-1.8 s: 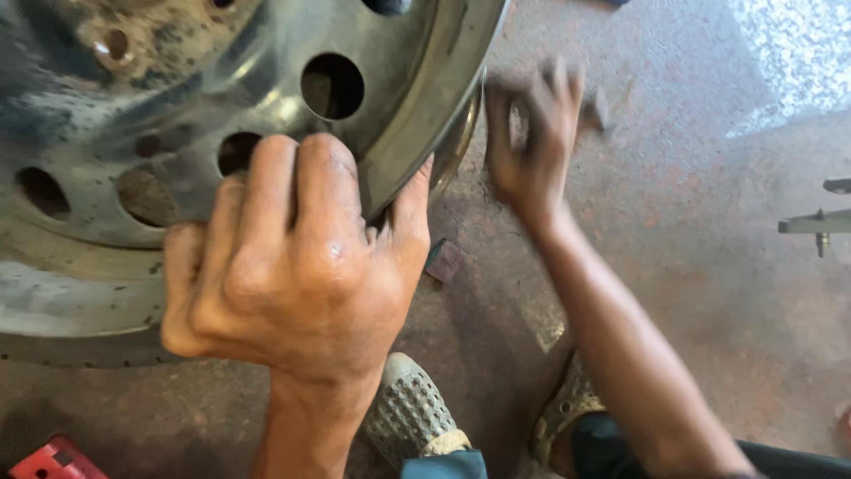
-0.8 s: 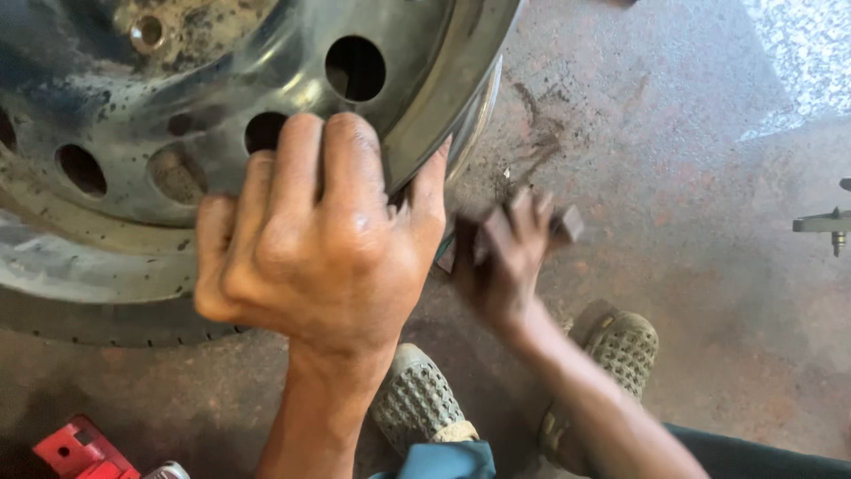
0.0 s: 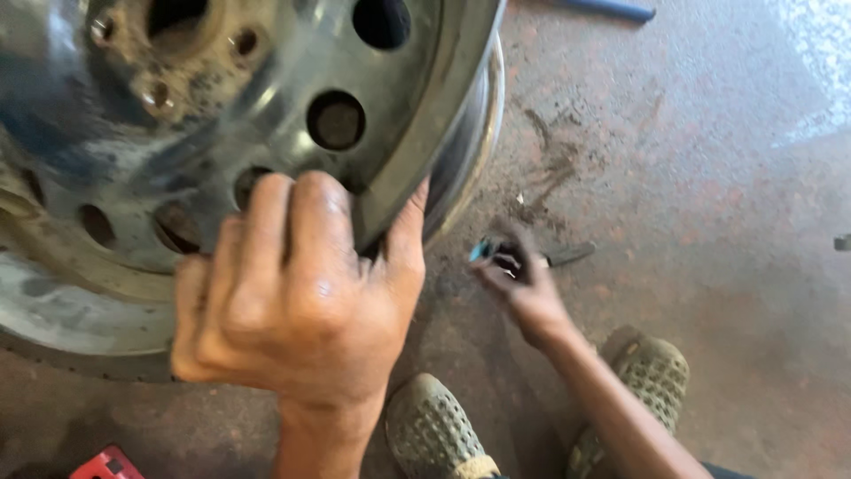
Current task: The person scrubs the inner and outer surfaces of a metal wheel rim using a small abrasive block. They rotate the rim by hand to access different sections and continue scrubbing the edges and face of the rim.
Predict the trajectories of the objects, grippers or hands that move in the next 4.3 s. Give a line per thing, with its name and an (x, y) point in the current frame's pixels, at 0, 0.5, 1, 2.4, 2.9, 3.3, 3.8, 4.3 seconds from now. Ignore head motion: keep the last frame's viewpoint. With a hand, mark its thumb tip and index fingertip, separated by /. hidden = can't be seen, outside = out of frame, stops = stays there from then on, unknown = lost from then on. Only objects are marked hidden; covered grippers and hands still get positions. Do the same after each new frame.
steel wheel rim: (206, 113) (214, 102) (207, 109) (230, 100) (230, 107) (236, 102) (228, 92) (228, 78)
small brown abrasive block: (489, 253) (548, 159) (498, 124) (472, 109) (479, 119) (489, 96) (503, 64) hidden
left hand: (409, 161)/(326, 205) (413, 164)/(331, 225) (407, 164)/(334, 211) (410, 153)/(339, 226) (411, 143)/(350, 222) (401, 198)/(342, 245) (417, 164)/(351, 253) (400, 206)/(339, 259)
right hand: (478, 266)/(493, 215) (539, 179)/(548, 132) (490, 133)/(518, 88) (483, 131)/(493, 122) (478, 138)/(493, 151) (493, 62)/(501, 52) (482, 98)/(504, 73) (482, 97)/(486, 100)

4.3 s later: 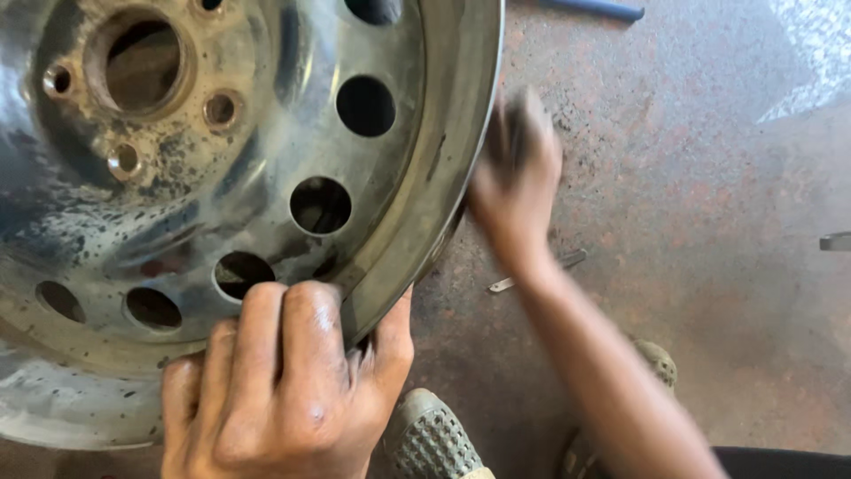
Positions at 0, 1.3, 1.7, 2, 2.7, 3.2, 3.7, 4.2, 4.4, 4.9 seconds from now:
steel wheel rim: (186, 160) (223, 142) (218, 134) (219, 137) (218, 159) (240, 155) (247, 195) (300, 181) (274, 192) (283, 197)
small brown abrasive block: hidden (502, 119) (505, 90) (498, 104) (485, 145) (483, 183) (474, 297) (491, 207) (499, 171) (516, 79)
left hand: (385, 276)/(323, 341) (399, 306)/(340, 325) (390, 318)/(323, 340) (386, 314)/(328, 341) (376, 324)/(313, 342) (401, 290)/(334, 328) (334, 377)/(237, 405) (439, 275)/(352, 325) (434, 233)/(364, 290) (453, 239)/(376, 317)
right hand: (470, 127)/(474, 129) (496, 85)/(500, 95) (492, 69)/(500, 89) (485, 85)/(490, 98) (483, 123)/(488, 132) (479, 136)/(481, 146) (463, 268)/(476, 293) (556, 11)/(540, 14) (573, 39)/(563, 29) (493, 90)/(499, 82)

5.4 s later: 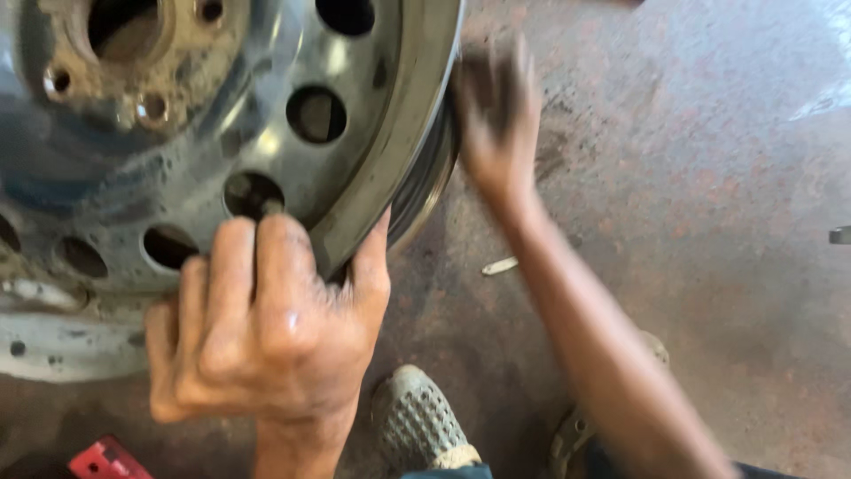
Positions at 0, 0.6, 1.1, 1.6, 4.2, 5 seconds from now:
steel wheel rim: (179, 120) (180, 106) (177, 99) (170, 93) (282, 94) (258, 129)
small brown abrasive block: (473, 76) (480, 50) hidden hidden hidden (482, 201)
thin scraper blade with dark handle: (509, 263) (509, 263) (509, 263) (509, 263) (509, 263) (533, 251)
left hand: (374, 192)/(295, 265) (375, 200)/(292, 274) (382, 206)/(293, 280) (393, 189)/(315, 263) (436, 197)/(401, 219) (362, 198)/(340, 204)
right hand: (461, 110)/(457, 107) (469, 66)/(463, 52) (454, 13)/outside (465, 208)/(460, 204) (640, 0)/outside (518, 272)/(507, 248)

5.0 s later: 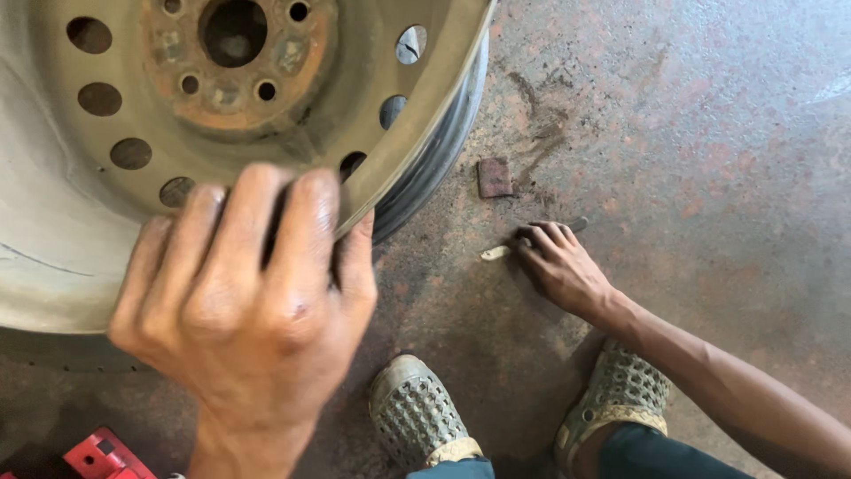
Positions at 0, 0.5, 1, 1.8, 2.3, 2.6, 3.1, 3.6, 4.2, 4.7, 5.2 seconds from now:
steel wheel rim: (219, 106) (170, 137) (162, 121) (187, 120) (202, 119) (198, 121) (187, 134) (184, 144) (179, 159) (184, 130) (184, 135)
thin scraper blade with dark handle: (532, 239) (490, 68) (537, 32) (501, 121) (503, 136) (548, 129) (527, 170) (523, 181) (512, 222) (508, 162) (505, 112)
left hand: (338, 181)/(314, 187) (345, 166)/(325, 169) (311, 152)/(311, 169) (323, 165)/(330, 175) (318, 173)/(326, 189) (319, 164)/(325, 185) (329, 163)/(327, 177) (340, 170)/(327, 179) (338, 167)/(331, 166) (329, 163)/(317, 168) (312, 191)/(313, 197)
right hand: (519, 263)/(507, 239) (517, 68)/(511, 66) (488, 48)/(486, 42) (489, 69)/(484, 69) (478, 97)/(475, 102) (480, 92)/(480, 98) (475, 131)/(474, 145) (478, 129)/(472, 124) (466, 173)/(464, 168) (493, 109)/(488, 107) (491, 74)/(487, 76)

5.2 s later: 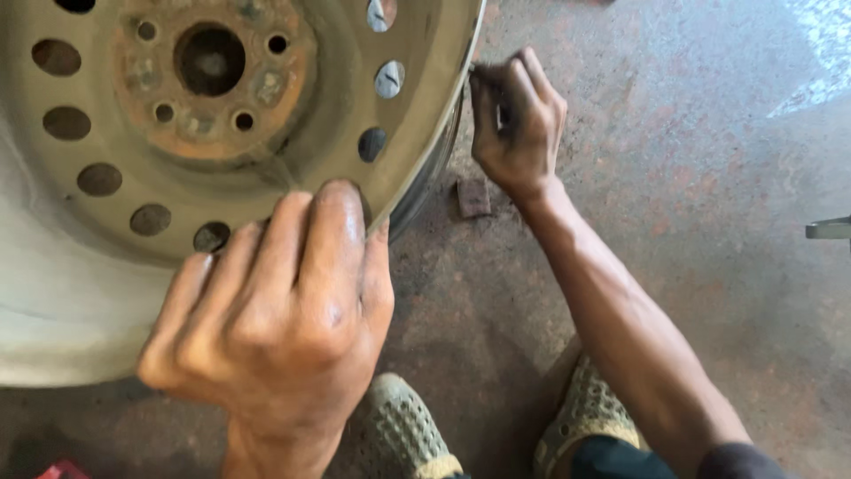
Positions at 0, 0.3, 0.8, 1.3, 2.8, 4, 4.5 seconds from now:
steel wheel rim: (206, 133) (197, 136) (206, 140) (170, 152) (190, 123) (161, 138) (176, 153)
thin scraper blade with dark handle: (508, 117) (505, 95) hidden hidden hidden (553, 106) hidden
left hand: (329, 189)/(330, 195) (330, 191)/(325, 198) (208, 306)/(113, 314) (323, 206)/(242, 249) (342, 200)/(246, 290) (346, 208)/(247, 272) (337, 222)/(247, 278)
right hand: (482, 80)/(478, 82) (487, 83)/(484, 87) outside outside (455, 47)/(450, 50) (450, 72)/(447, 71) (452, 103)/(447, 102)

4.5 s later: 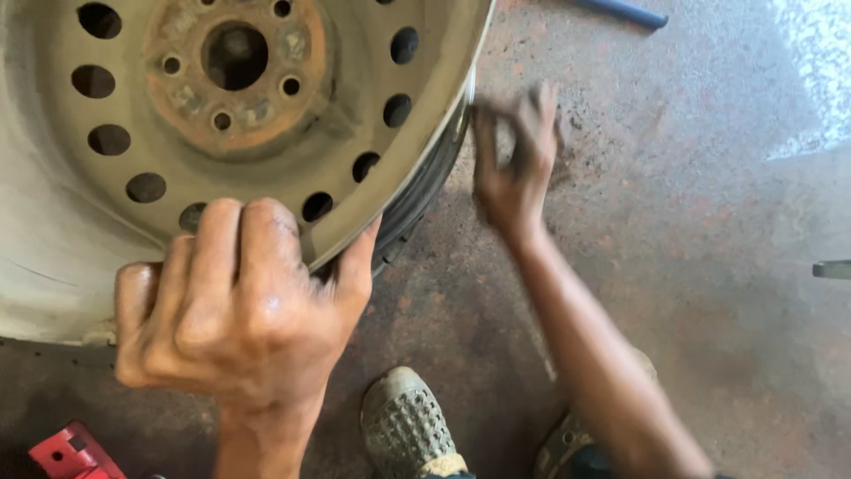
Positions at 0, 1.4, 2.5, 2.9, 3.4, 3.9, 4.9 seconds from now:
steel wheel rim: (226, 126) (240, 107) (246, 120) (241, 107) (251, 112) (239, 113) (240, 115)
thin scraper blade with dark handle: hidden hidden (581, 110) (584, 103) (588, 96) (591, 88) hidden
left hand: (368, 207)/(276, 253) (312, 234)/(217, 265) (279, 250)/(204, 285) (317, 221)/(242, 260) (327, 240)/(231, 273) (303, 245)/(215, 280) (296, 250)/(228, 290)
right hand: (480, 108)/(476, 106) (473, 105)/(468, 102) (468, 103)/(467, 95) (472, 128)/(470, 120) (480, 54)/(473, 53) (485, 76)/(480, 67) (472, 137)/(467, 135)

